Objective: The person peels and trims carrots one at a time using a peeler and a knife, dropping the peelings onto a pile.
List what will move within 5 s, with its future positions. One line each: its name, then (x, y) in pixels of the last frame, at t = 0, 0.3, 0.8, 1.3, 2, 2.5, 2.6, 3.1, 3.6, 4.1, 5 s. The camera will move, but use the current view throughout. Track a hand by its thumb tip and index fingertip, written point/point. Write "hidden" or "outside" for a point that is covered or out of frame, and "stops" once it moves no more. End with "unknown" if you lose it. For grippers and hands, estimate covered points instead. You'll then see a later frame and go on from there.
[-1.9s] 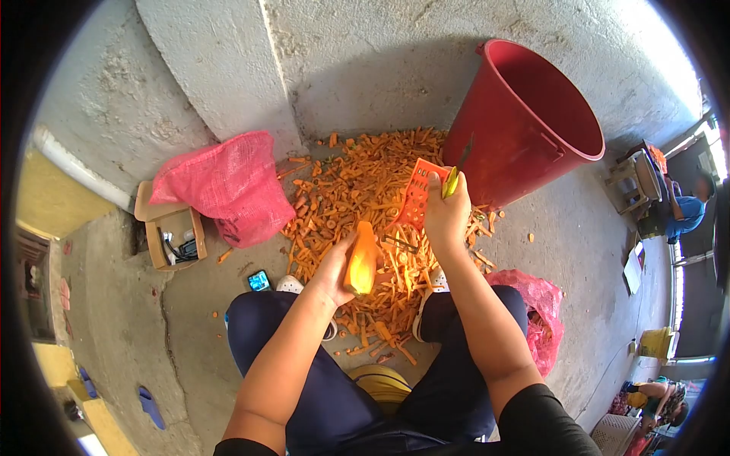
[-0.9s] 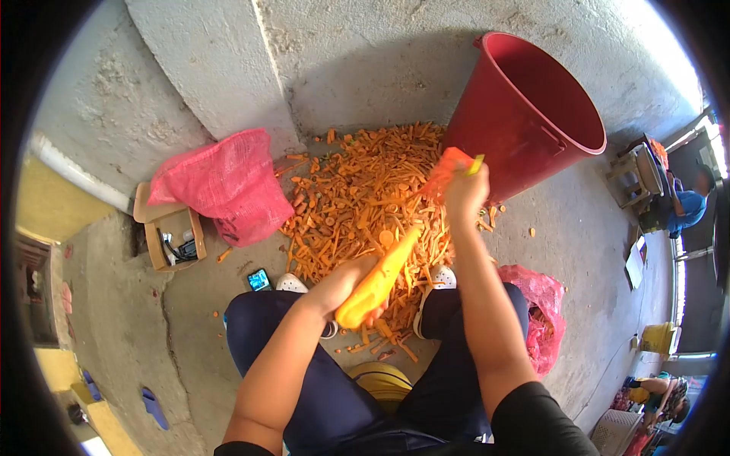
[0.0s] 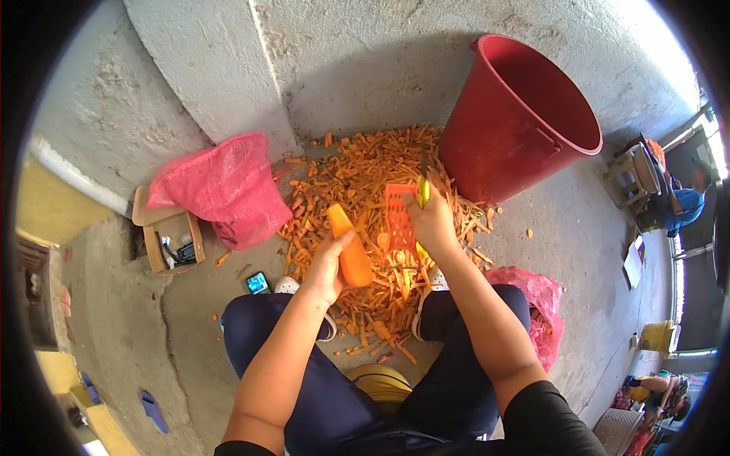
orange plastic peeler-grater: (399, 222) (377, 274) (383, 261) (384, 270) (390, 283) (383, 283) (383, 283) (386, 294) (379, 267) (399, 279) (543, 337)
yellow-handled knife: (424, 182) (382, 232) (398, 210) (375, 230) (376, 245) (375, 248) (376, 249) (383, 238) (390, 224) (395, 219) (555, 311)
long tapered carrot: (349, 247) (329, 235) (357, 230) (352, 237) (352, 240) (355, 244) (356, 246) (369, 241) (322, 221) (347, 223) (532, 323)
left hand: (348, 229)/(353, 228) (318, 219)/(325, 214) (353, 243)/(348, 230) (356, 254)/(349, 226) (366, 255)/(352, 235) (357, 263)/(346, 253) (355, 263)/(345, 250) (384, 254)/(370, 227) (304, 214)/(310, 208) (340, 218)/(332, 208) (431, 275)/(428, 249)
right hand: (405, 193)/(414, 198) (371, 253)/(378, 255) (378, 230)/(373, 225) (379, 243)/(386, 236) (377, 257)/(385, 252) (378, 257)/(386, 254) (376, 258)/(387, 256) (364, 263)/(363, 259) (373, 237)/(379, 247) (379, 244)/(397, 251) (547, 315)/(547, 314)

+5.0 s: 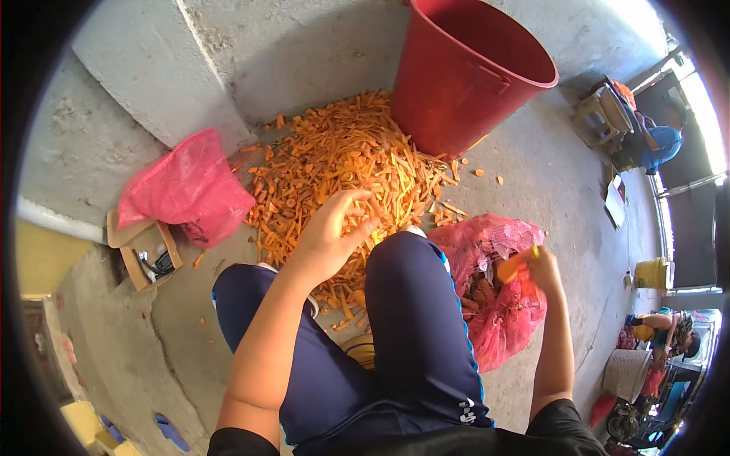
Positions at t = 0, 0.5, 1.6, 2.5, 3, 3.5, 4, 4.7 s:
orange plastic peeler-grater: (527, 279) (512, 264) (474, 297) (498, 283) (488, 288) (479, 303) (502, 283) (403, 168)
yellow-handled knife: (535, 251) hidden (492, 281) (495, 272) (497, 268) (497, 288) (518, 257) (436, 105)
thick carrot: hidden hidden hidden hidden hidden (487, 277) (474, 239) (326, 232)
left hand: (376, 221)/(370, 196) (316, 230)/(311, 215) (340, 245)/(332, 232) (330, 250)/(327, 233) (333, 251)/(332, 241) (335, 251)/(333, 241) (377, 215)/(391, 225) (301, 207)/(332, 210)
right hand: (527, 256)/(527, 255) (507, 253)/(513, 251) (481, 282)/(478, 284) (486, 266)/(491, 266) (491, 271)/(494, 271) (488, 287)/(486, 292) (499, 264)/(495, 244) (399, 119)/(393, 122)

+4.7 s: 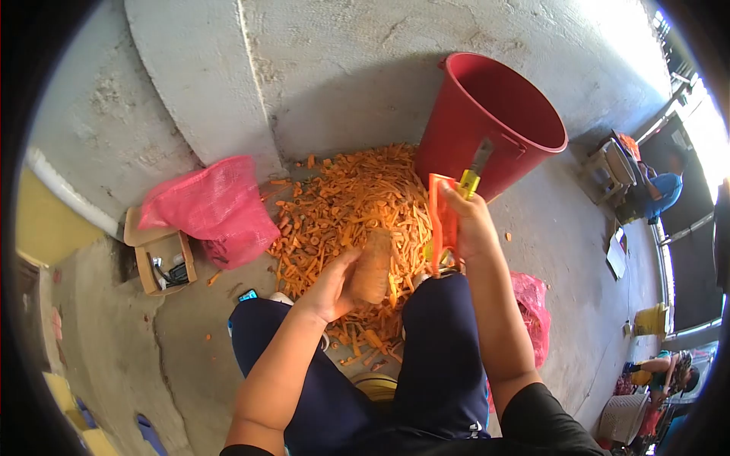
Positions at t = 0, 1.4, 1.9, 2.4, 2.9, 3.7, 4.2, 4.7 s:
orange plastic peeler-grater: (443, 222) (367, 235) (380, 219) (412, 194) (421, 183) (408, 201) (380, 225) (376, 239)
yellow-handled knife: (472, 174) (407, 191) (426, 181) (454, 163) (455, 162) (454, 169) (417, 190) (416, 197)
left hand: (355, 244)/(377, 250) (348, 237)/(373, 241) (350, 241)/(374, 250) (354, 247)/(377, 257) (359, 257)/(388, 273) (350, 245)/(380, 257) (358, 246)/(384, 261) (355, 241)/(379, 246)
right hand: (444, 183)/(437, 184) (372, 197)/(377, 202) (388, 185)/(393, 189) (423, 166)/(423, 171) (433, 161)/(435, 167) (423, 172)/(421, 178) (388, 194)/(394, 197) (380, 205)/(384, 209)

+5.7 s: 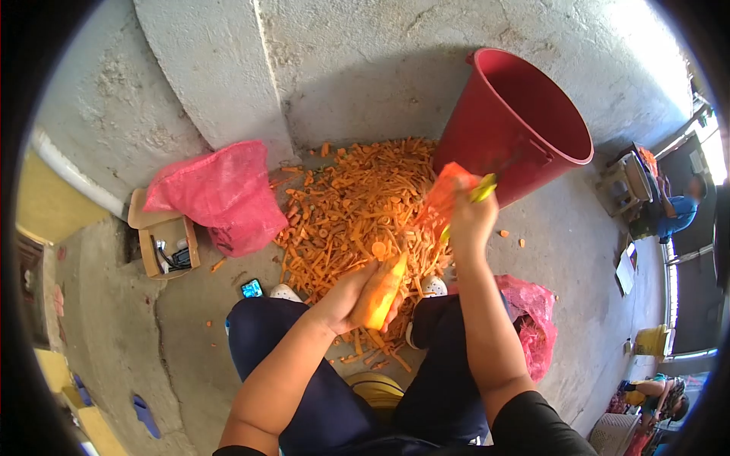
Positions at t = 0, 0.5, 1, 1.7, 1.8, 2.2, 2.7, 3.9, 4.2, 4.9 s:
orange plastic peeler-grater: (440, 202) (408, 232) (400, 244) (416, 230) (395, 252) (383, 259) (395, 253) (439, 201) (437, 215) (435, 225)
yellow-handled knife: (488, 184) (456, 198) (451, 205) (470, 195) (444, 210) (420, 219) (442, 209) (475, 184) (482, 186) (469, 185)
thick carrot: (381, 293) (380, 291) (370, 287) (376, 290) (375, 293) (380, 300) (379, 298) (383, 295) (376, 287) (374, 280)
left hand: (374, 263)/(400, 284) (374, 258)/(401, 275) (361, 253)/(390, 257) (370, 257)/(395, 269) (370, 255)/(395, 262) (369, 254)/(393, 259) (373, 257)/(394, 263) (372, 263)/(400, 279) (386, 276)/(392, 272) (392, 280)/(387, 261)
right hand: (459, 177)/(461, 184) (421, 196)/(420, 203) (409, 208)/(408, 213) (432, 194)/(431, 200) (405, 213)/(407, 218) (390, 224)/(399, 227) (403, 213)/(406, 216) (453, 179)/(455, 185) (453, 182)/(454, 189) (438, 189)/(437, 193)

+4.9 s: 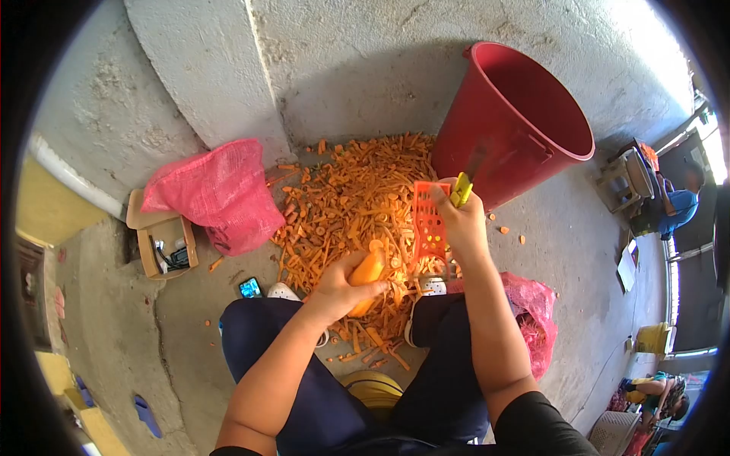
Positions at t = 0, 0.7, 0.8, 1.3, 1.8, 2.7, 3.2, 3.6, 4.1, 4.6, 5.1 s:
orange plastic peeler-grater: (429, 225) (402, 288) (394, 289) (398, 300) (380, 299) (389, 282) (393, 294) (392, 299) (389, 299) (388, 297) (406, 273)
yellow-handled knife: (464, 182) (379, 255) (376, 254) (372, 247) (375, 237) (393, 234) (376, 262) (379, 263) (381, 262) (380, 260) (417, 219)
thick carrot: (366, 282) (352, 266) (353, 266) (375, 283) (359, 254) (356, 259) (346, 255) (348, 259) (355, 264) (353, 265) (358, 257)
left hand: (384, 281)/(380, 261) (369, 274)/(367, 261) (368, 273)/(365, 261) (386, 291)/(377, 266) (371, 268)/(361, 240) (369, 279)/(352, 239) (361, 274)/(349, 251) (362, 274)/(351, 252) (368, 284)/(357, 268) (365, 291)/(364, 273) (363, 256)/(354, 248)
right hand: (432, 187)/(431, 191) (386, 263)/(393, 255) (383, 264)/(389, 257) (384, 265)/(393, 262) (364, 265)/(358, 258) (378, 241)/(389, 243) (383, 273)/(387, 261) (385, 273)/(389, 265) (387, 273)/(389, 265) (383, 269)/(386, 260) (394, 235)/(388, 242)

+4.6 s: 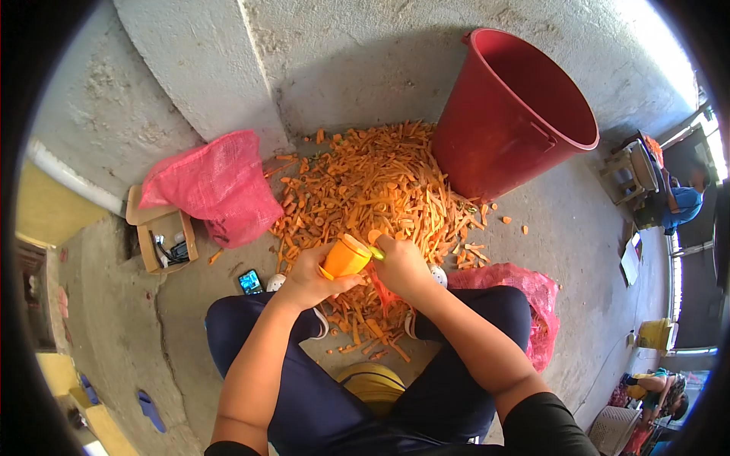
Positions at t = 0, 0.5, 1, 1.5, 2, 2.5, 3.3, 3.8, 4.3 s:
orange plastic peeler-grater: (383, 290) (402, 265) (399, 281) (584, 165) (489, 359) (483, 357) (484, 347) (495, 342) (441, 390)
yellow-handled knife: (375, 252) (413, 209) (400, 227) (615, 131) (501, 340) (493, 339) (490, 328) (519, 335) (471, 408)
thick carrot: (346, 258) (351, 249) (362, 252) (540, 92) hidden hidden hidden hidden hidden
thick carrot: hidden hidden hidden hidden hidden hidden hidden (513, 319) (437, 335)
left hand: (358, 284)/(357, 266) (355, 248)/(347, 240) (349, 244)/(353, 231) (342, 267)/(355, 228) (427, 447)/(427, 447) outside outside/(450, 451) (447, 401)/(453, 399) (439, 294)/(462, 306)
right hand: (378, 260)/(382, 252) (389, 226)/(383, 233) (378, 254)/(381, 251) (592, 130)/(577, 129) (489, 345)/(488, 348) (487, 342)/(489, 341) (482, 335)/(496, 327) (507, 328)/(513, 319) (448, 391)/(451, 376)

